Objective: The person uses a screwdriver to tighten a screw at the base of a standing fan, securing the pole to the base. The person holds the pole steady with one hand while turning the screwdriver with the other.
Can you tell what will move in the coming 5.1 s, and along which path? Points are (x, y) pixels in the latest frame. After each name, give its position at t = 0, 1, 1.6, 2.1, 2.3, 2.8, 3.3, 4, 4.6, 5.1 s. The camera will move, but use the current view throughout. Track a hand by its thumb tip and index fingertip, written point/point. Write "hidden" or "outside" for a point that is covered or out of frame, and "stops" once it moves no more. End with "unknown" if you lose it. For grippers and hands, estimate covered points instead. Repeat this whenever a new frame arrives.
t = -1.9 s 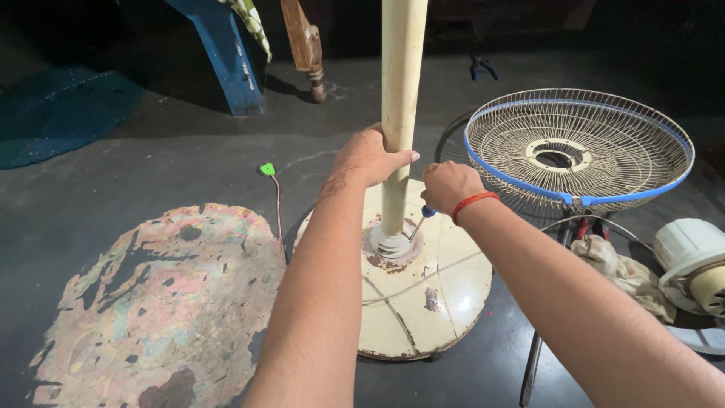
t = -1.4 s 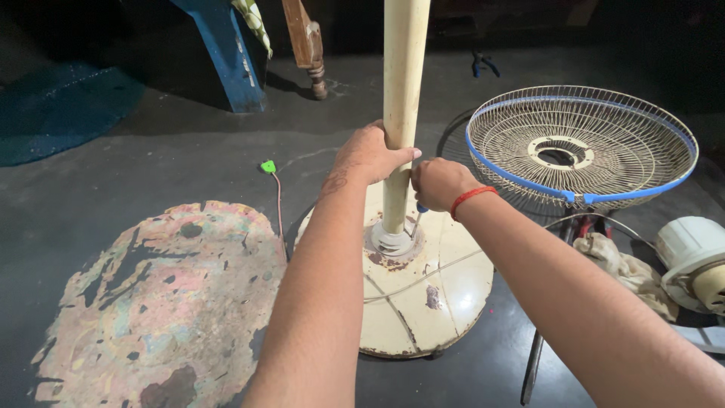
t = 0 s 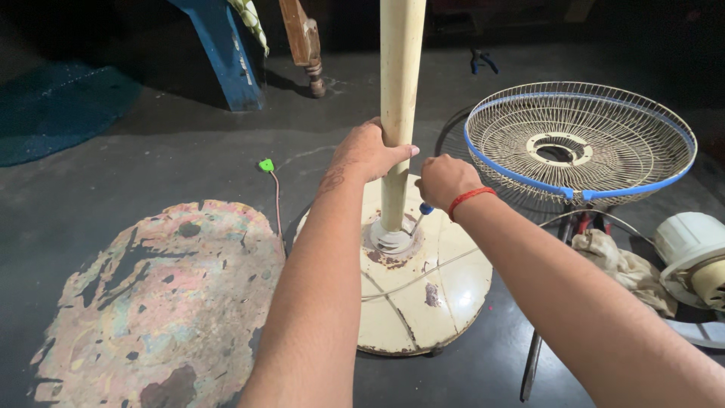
blue-handled screwdriver: (426, 209) (428, 207) (426, 209) (430, 203) (430, 203) (433, 203) (422, 200) (422, 202) (453, 202) (452, 206)
white plastic collar: (391, 239) (391, 239) (391, 239) (391, 239) (391, 239) (394, 239) (394, 236) (397, 220) (406, 138) outside
left hand: (415, 154)/(393, 132) (417, 153)/(396, 132) (417, 155)/(395, 131) (387, 218)/(375, 196) (372, 231)/(366, 211) (394, 250)/(384, 208) (393, 252)/(384, 211) (401, 235)/(389, 197) (417, 159)/(394, 120) (441, 11)/outside
right hand: (419, 187)/(434, 182) (428, 197)/(436, 180) (430, 195)/(427, 188) (435, 188)/(434, 179) (437, 185)/(439, 173) (439, 186)/(441, 182) (425, 182)/(427, 178) (423, 183)/(424, 180) (451, 190)/(457, 182) (452, 191)/(457, 184)

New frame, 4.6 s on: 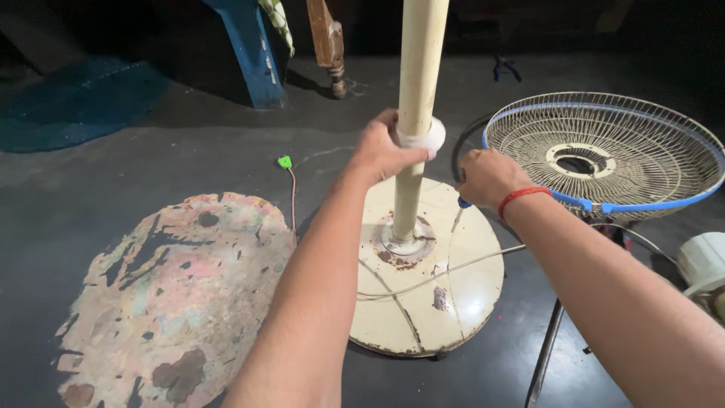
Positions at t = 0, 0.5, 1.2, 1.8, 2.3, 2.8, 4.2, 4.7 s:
blue-handled screwdriver: (463, 203) (462, 206) (454, 208) (455, 207) (470, 208) (484, 207) (418, 224) (420, 227)
white plastic collar: (419, 136) outside (429, 40) (426, 34) (436, 20) (400, 51) (401, 54) (403, 67)
left hand: (429, 157)/(409, 119) (457, 14)/outside (455, 57)/(416, 16) (451, 62)/(451, 55) (454, 49)/(444, 55) (432, 51)/(388, 61) (439, 68)/(424, 66) (437, 81)/(418, 74)
right hand: (462, 190)/(468, 183) (463, 191)/(468, 184) (452, 196)/(465, 191) (455, 196)/(466, 190) (471, 195)/(481, 188) (483, 198)/(495, 190) (414, 215)/(422, 205) (415, 212)/(432, 217)

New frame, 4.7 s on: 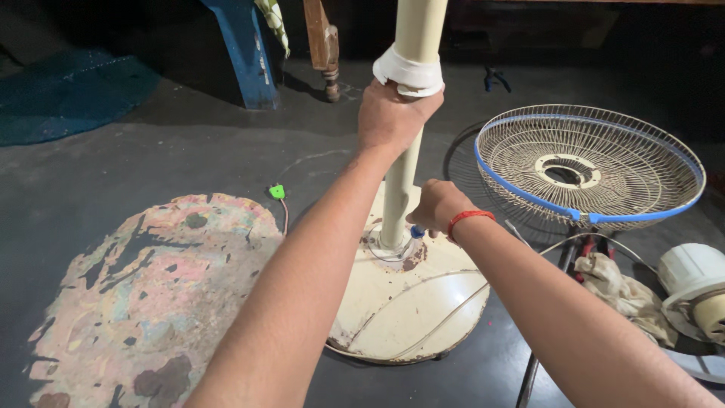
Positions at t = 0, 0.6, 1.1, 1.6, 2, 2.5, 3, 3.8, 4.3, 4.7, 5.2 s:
blue-handled screwdriver: (417, 231) (405, 234) (420, 224) (419, 230) (413, 218) hidden hidden (411, 224) (423, 224) (416, 224) (403, 223)
white plastic collar: (409, 73) (411, 85) (409, 89) (417, 81) (409, 81) (415, 105) (409, 101) (399, 93) (406, 100) stops
left hand: (441, 87)/(421, 80) (441, 99)/(422, 83) (440, 102)/(417, 85) (446, 99)/(417, 79) (438, 93)/(414, 80) (444, 99)/(425, 106) unknown
right hand: (413, 216)/(429, 222) (406, 231)/(410, 219) (418, 233)/(419, 224) (410, 198)/(418, 202) (428, 156)/(420, 182) (394, 168)/(389, 195) (366, 179)/(368, 197) (402, 211)/(407, 205) (422, 217)/(427, 223) (417, 219)/(418, 216) (414, 223)/(412, 217)

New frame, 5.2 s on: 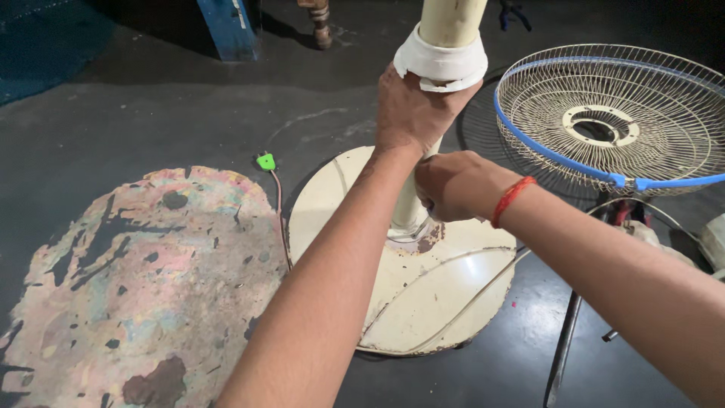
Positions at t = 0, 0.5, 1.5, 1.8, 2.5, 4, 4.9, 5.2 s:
blue-handled screwdriver: (429, 211) (440, 217) (435, 219) (453, 211) (429, 226) (428, 226) (452, 214) (454, 215)
cream fan stand with pole and round base: (408, 199) (417, 195) (413, 198) (412, 197) (412, 196) (408, 214) (422, 193) (423, 194)
left hand: (482, 75)/(458, 50) (485, 76)/(444, 39) (487, 74)/(458, 46) (490, 76)/(468, 51) (476, 75)/(431, 51) (487, 82)/(463, 56) (484, 81)/(442, 51) (488, 82)/(447, 51)
right hand: (442, 211)/(439, 203) (447, 209)/(445, 204) (443, 213)/(456, 208) (455, 222)/(448, 204) (431, 210)/(434, 190) (440, 213)/(437, 200) (443, 202)/(468, 214) (457, 200)/(465, 212)

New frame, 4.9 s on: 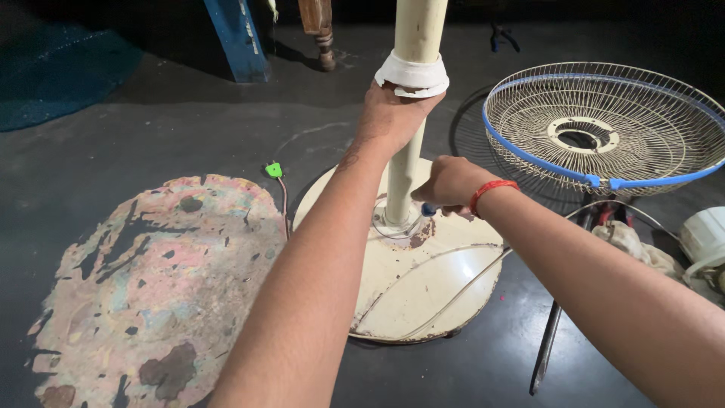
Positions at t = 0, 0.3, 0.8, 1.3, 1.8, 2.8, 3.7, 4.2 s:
blue-handled screwdriver: (428, 210) (431, 211) (423, 213) (411, 219) (411, 218) (413, 218) (418, 215) (417, 209)
left hand: (446, 92)/(413, 68) (448, 92)/(416, 68) (448, 96)/(416, 71) (447, 95)/(421, 76) (447, 98)/(424, 72) (444, 96)/(427, 76) (446, 97)/(415, 75) (446, 96)/(422, 75)
right hand: (420, 198)/(443, 209) (433, 197)/(441, 208) (417, 199)/(424, 210) (412, 201)/(415, 197) (417, 206)/(419, 201) (414, 213)/(419, 198) (422, 212)/(429, 197) (429, 200)/(428, 194)

